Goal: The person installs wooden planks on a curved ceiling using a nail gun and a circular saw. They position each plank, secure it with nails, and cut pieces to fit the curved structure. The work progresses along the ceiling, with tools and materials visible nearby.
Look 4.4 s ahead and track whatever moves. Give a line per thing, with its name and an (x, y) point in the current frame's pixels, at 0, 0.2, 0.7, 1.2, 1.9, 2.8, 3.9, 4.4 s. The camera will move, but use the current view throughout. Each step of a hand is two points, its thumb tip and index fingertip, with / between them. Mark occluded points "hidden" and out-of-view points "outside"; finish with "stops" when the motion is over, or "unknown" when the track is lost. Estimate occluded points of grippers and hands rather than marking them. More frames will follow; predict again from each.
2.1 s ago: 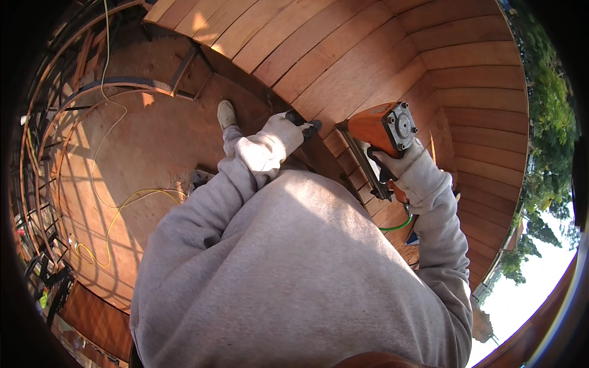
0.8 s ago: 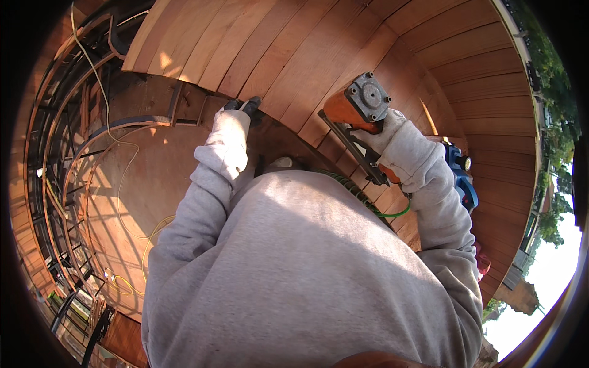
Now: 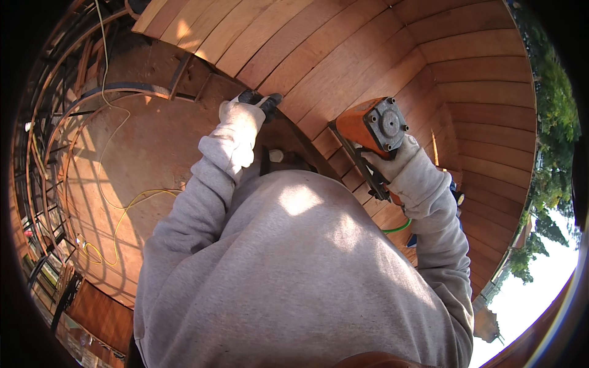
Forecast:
orange pneumatic nail gun: (371, 137) (371, 137) (368, 135) (361, 125) (378, 128) (375, 132) (331, 80) (330, 78)
left hand: (276, 98)/(266, 100) (275, 97)/(266, 99) (267, 93)/(266, 97) (270, 98)/(267, 97) (290, 145)/(285, 137) (297, 148)/(296, 144) (277, 107)/(282, 106) (279, 102)/(277, 106)
right hand: (363, 157)/(363, 131) (363, 156)/(363, 130) (360, 154)/(362, 128) (354, 145)/(356, 122) (368, 143)/(372, 123) (365, 149)/(371, 128) (324, 100)/(331, 80) (322, 97)/(328, 76)

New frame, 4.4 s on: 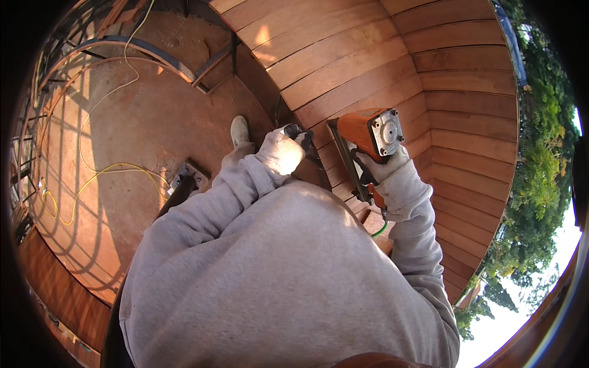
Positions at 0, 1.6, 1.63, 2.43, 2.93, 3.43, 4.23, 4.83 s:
orange pneumatic nail gun: (367, 143) (375, 164) (374, 165) (373, 163) (377, 181) (375, 175) (379, 180) (378, 181)
left hand: (307, 139)/(302, 140) (300, 133)/(307, 141) (300, 136)/(307, 143) (316, 153)/(312, 153) (311, 151)/(316, 153) (274, 134)/(313, 150) (319, 161)/(317, 165) (321, 164)/(318, 167)
right hand: (357, 157)/(364, 139) (364, 178)/(371, 160) (364, 180)/(371, 162) (363, 177)/(370, 161) (366, 194)/(373, 177) (364, 186)/(372, 169) (367, 191)/(374, 175) (366, 192)/(374, 176)

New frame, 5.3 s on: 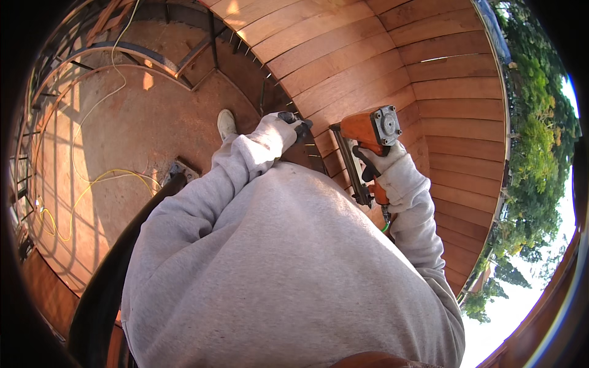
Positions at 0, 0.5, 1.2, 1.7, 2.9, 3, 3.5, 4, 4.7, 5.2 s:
orange pneumatic nail gun: (368, 141) (366, 139) (367, 114) (344, 83) (330, 67) (329, 66) (329, 65) (326, 62) (325, 61) (319, 53)
left hand: (303, 126)/(301, 129) (303, 127)/(298, 128) (274, 71)/(272, 79) (275, 82)/(275, 87) (262, 80)/(262, 81) (260, 84)/(260, 84) (261, 82)/(257, 84) (261, 73)/(257, 78) stops
right hand: (357, 152)/(363, 138) (356, 150)/(363, 136) (355, 124)/(362, 114) (334, 93)/(339, 85) (319, 76)/(325, 66) (319, 76)/(324, 66) (319, 76)/(324, 66) (317, 74)/(319, 61) (316, 74)/(319, 60) (310, 63)/(316, 53)

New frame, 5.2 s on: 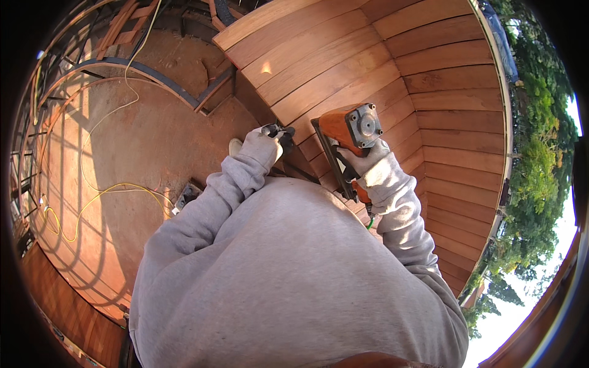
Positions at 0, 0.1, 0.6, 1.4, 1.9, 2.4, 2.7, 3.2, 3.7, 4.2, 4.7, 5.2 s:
orange pneumatic nail gun: (348, 138) (349, 138) (344, 132) (344, 127) (344, 123) (335, 109) (334, 107) (343, 112) (329, 99) (328, 98) (321, 85) (329, 83)
left hand: (285, 135)/(283, 135) (284, 136)/(283, 134) (287, 136)/(283, 138) (276, 125)/(280, 123) (277, 125)/(280, 125) (276, 117)/(276, 119) (280, 115)/(276, 120) (271, 103)/(269, 110) (270, 107)/(269, 110) (271, 106)/(270, 111) (271, 109)/(272, 111) (266, 87)/(262, 95)
right hand: (339, 150)/(344, 134) (340, 150)/(345, 135) (335, 145)/(340, 128) (336, 141)/(341, 123) (335, 137)/(340, 122) (324, 122)/(330, 109) (323, 121)/(331, 109) (332, 123)/(341, 109) (317, 113)/(325, 101) (317, 112)/(326, 97) (311, 97)/(321, 87) (317, 93)/(324, 83)

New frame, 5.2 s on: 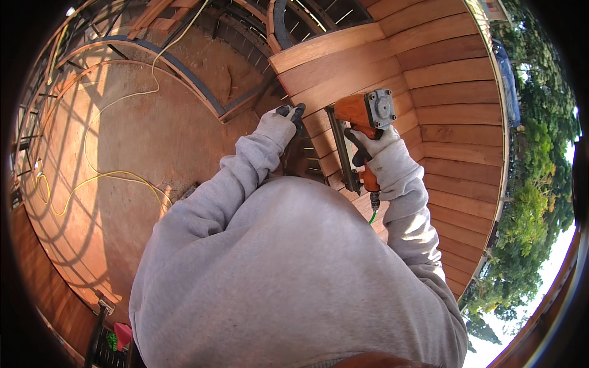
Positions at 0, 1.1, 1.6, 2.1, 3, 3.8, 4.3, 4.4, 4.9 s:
orange pneumatic nail gun: (362, 124) (357, 110) (356, 113) (414, 178) (378, 305) (405, 279) (419, 238) (415, 222) (403, 183)
left hand: (301, 114)/(295, 121) (295, 108)/(292, 115) (293, 112)/(290, 116) (347, 196)/(360, 176) (354, 276)/(363, 262) (388, 230)/(387, 232) (271, 99)/(273, 98) (276, 93)/(278, 91) (272, 132)/(286, 119)
right hand: (351, 132)/(357, 123) (345, 119)/(352, 110) (348, 123)/(353, 116) (415, 183)/(416, 173) (382, 316)/(384, 308) (406, 287)/(407, 274) (413, 241)/(417, 228) (410, 232)/(415, 218) (392, 196)/(401, 182)

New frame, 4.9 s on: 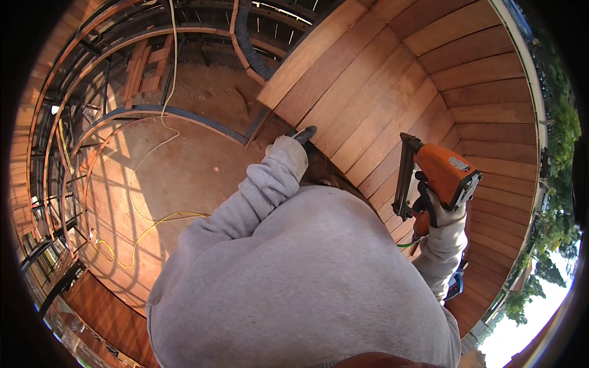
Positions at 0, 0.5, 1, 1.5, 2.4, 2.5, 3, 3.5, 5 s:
orange pneumatic nail gun: (434, 179) (382, 153) (360, 130) (361, 128) (357, 122) (357, 119) (338, 106) (348, 104) (327, 87)
left hand: (297, 156)/(306, 137) (307, 143)/(306, 144) (309, 139)/(308, 144) (310, 140)/(308, 145) (299, 130)/(302, 132) (297, 130)/(299, 132) (290, 126)/(294, 125) (281, 111)/(281, 113) (282, 114)/(285, 113)
right hand: (426, 197)/(433, 179) (377, 167)/(381, 156) (355, 142)/(362, 130) (357, 141)/(361, 127) (351, 138)/(355, 118) (351, 136)/(355, 116) (331, 122)/(334, 101) (339, 118)/(345, 102) (317, 106)/(325, 86)

